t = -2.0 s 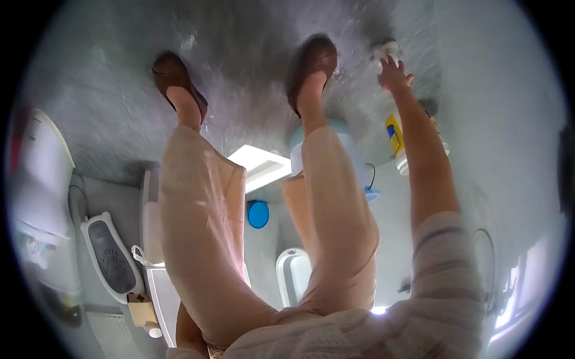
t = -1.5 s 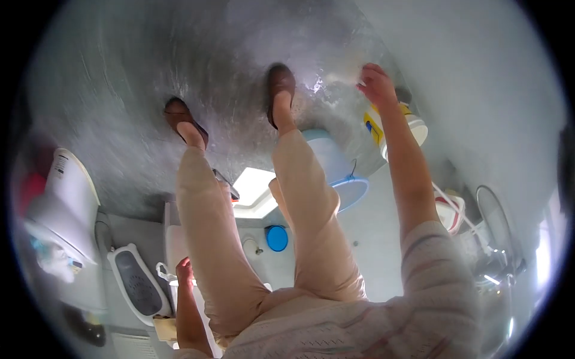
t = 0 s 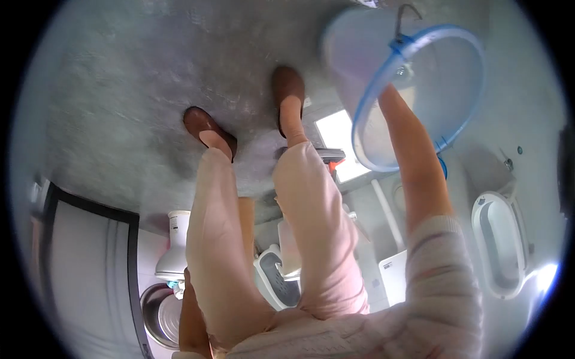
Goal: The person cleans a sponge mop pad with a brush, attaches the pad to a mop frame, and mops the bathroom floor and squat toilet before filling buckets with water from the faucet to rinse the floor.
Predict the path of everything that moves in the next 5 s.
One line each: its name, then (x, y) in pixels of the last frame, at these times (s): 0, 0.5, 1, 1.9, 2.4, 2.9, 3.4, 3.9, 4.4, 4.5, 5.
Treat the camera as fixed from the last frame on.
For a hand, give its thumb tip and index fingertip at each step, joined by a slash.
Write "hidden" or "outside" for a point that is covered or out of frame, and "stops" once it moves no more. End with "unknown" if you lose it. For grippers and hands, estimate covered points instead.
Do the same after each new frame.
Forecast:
crumpled white tissue: hidden (431, 171) (451, 191) (526, 243) hidden hidden (51, 282) (143, 303) (217, 307) (221, 300) hidden
translucent blue bucket: (406, 85) (381, 68) stops
left hand: (202, 266)/(205, 265) (154, 238)/(156, 237) (37, 106)/(54, 73) (119, 355)/(108, 340) (141, 329)/(136, 321) (158, 305)/(155, 299) (204, 313)/(201, 305) (247, 302)/(247, 296) (189, 307)/(188, 301) (166, 315)/(162, 312) (117, 312)/(113, 300)
right hand: (355, 54)/(356, 51) (444, 174)/(442, 172) (459, 193)/(460, 187) (532, 223)/(533, 213) unknown

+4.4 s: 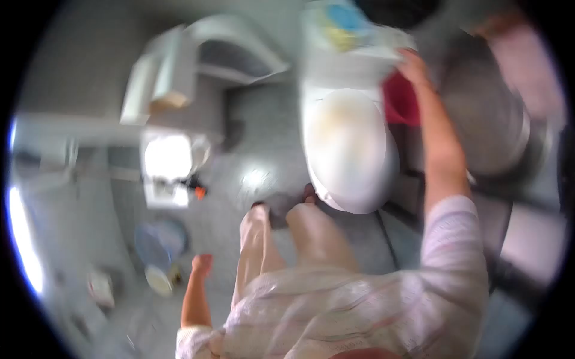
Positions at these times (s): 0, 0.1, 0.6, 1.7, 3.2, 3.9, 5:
crumpled white tissue: (395, 43) (383, 34) hidden hidden hidden hidden hidden
translucent blue bucket: (160, 241) (160, 241) (160, 241) (160, 241) (153, 229) (139, 228) (141, 225)
sponge mop with black and orange head: (135, 178) (135, 178) (135, 178) (135, 178) (135, 178) (135, 178) (149, 184)
left hand: (211, 261)/(211, 260) (223, 276)/(223, 278) (230, 301)/(231, 297) (106, 322)/(102, 322) (159, 254)/(159, 254) (143, 247)/(143, 249) (143, 247)/(144, 248)
right hand: (401, 63)/(398, 48) (388, 56)/(384, 44) (349, 148)/(345, 138) (117, 216)/(120, 211) (161, 209)/(164, 207) (138, 193)/(137, 188) (136, 202)/(138, 200)

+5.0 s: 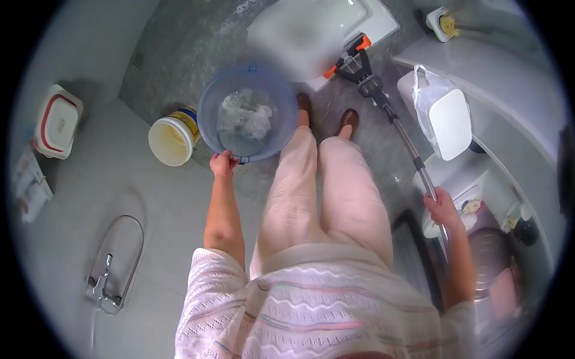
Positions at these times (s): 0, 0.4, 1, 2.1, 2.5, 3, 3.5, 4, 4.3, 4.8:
translucent blue bucket: (248, 112) (259, 113) (265, 98) (279, 80) (276, 82) (286, 77) (242, 96) (233, 123) (237, 113) (237, 113)
sponge mop with black and orange head: (402, 136) (400, 133) (399, 131) (385, 131) (389, 133) (386, 131) (387, 133) (382, 128) (383, 129) (373, 118)
left hand: (230, 151)/(227, 151) (241, 120)/(240, 122) (241, 114)/(239, 114) (254, 91)/(253, 93) (260, 86)/(258, 88) (271, 70)/(269, 71) (218, 135)/(217, 136) (221, 155)/(222, 156) (241, 111)/(232, 103) (348, 49)/(338, 44)
right hand: (427, 200)/(429, 199) (422, 199)/(425, 199) (416, 189)/(417, 188) (408, 212)/(400, 199) (413, 221)/(405, 207) (413, 220)/(406, 208) (415, 227)/(408, 216) (414, 230)/(407, 230) (418, 241)/(410, 239) (412, 269)/(413, 276)

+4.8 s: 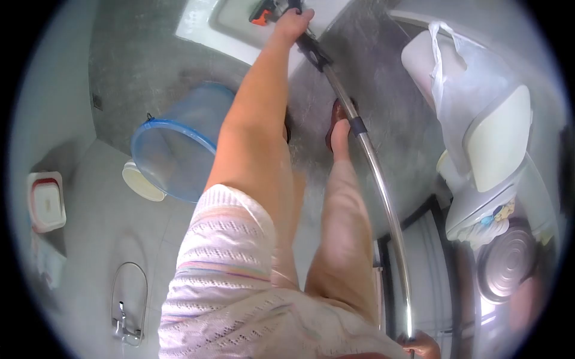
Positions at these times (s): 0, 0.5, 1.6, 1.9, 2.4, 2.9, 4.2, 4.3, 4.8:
sponge mop with black and orange head: (362, 137) (354, 139) (381, 221) (397, 235) (379, 244) hidden hidden hidden hidden
left hand: (310, 15)/(296, 11) (305, 12)/(292, 15) (347, 97)/(313, 84) (394, 165)/(361, 141) (233, 182)/(229, 102) unknown
right hand: (402, 343)/(403, 346) (393, 341)/(395, 343) outside outside outside unknown

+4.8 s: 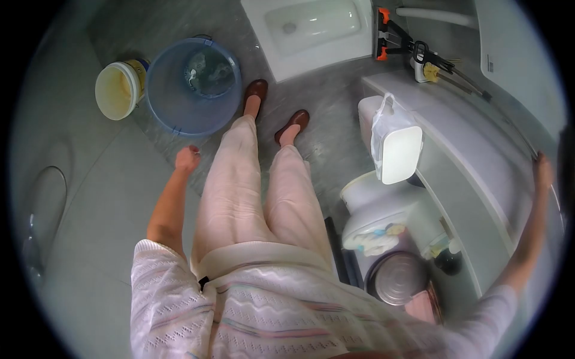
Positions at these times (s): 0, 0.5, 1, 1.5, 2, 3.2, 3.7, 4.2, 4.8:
translucent blue bucket: (194, 86) (195, 88) (196, 59) (230, 60) (237, 55) (237, 59) (187, 37) (161, 24) (138, 14)
white pail with yellow label: (120, 89) (120, 89) (120, 89) (120, 89) (120, 89) (120, 89) (120, 89) (123, 90) (138, 80)
sponge mop with black and orange head: (469, 83) (437, 63) (426, 51) stops
left hand: (197, 156)/(196, 151) (189, 133)/(191, 135) (170, 104)/(170, 106) (186, 89)/(186, 93) (258, 18)/(258, 20) (167, 125)/(170, 123) (135, 125)/(138, 124) (131, 107)/(133, 104) (135, 106)/(136, 105)
right hand: (536, 158)/(539, 152) (520, 128)/(527, 114) (331, 143)/(329, 127) (243, 112)/(239, 110) (276, 79)/(267, 73) (257, 81)/(252, 77) (172, 51)/(173, 46) (149, 48)/(148, 45) (192, 122)/(190, 120)

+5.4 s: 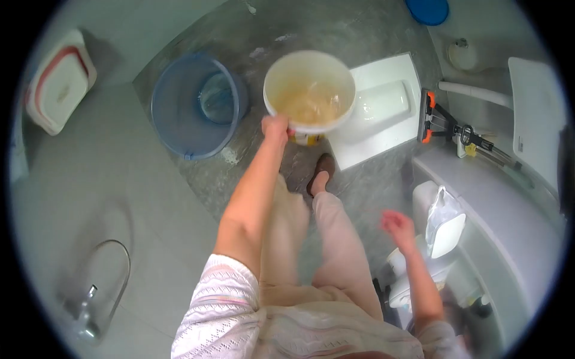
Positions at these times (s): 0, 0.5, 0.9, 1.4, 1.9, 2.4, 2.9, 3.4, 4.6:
translucent blue bucket: (199, 106) (199, 106) (199, 106) (212, 130) (204, 159) (189, 183) (177, 213) (176, 222) (176, 222)
white pail with yellow label: (309, 94) (280, 28) (274, 30) (266, 33) stops
left hand: (286, 115)/(285, 115) (272, 21)/(270, 21) (237, 95)/(227, 84) (237, 173)/(235, 168) (228, 198)/(224, 195) (219, 212)/(218, 208) (202, 247)/(193, 240) (83, 311)/(80, 302) (147, 291)/(146, 276)
right hand: (387, 220)/(385, 215) (359, 239)/(356, 238) (365, 226)/(362, 226) (384, 198)/(383, 197) (226, 171)/(236, 165) (242, 221)/(249, 212) (352, 275)/(353, 269) (387, 315)/(387, 310) (349, 330)/(351, 322)

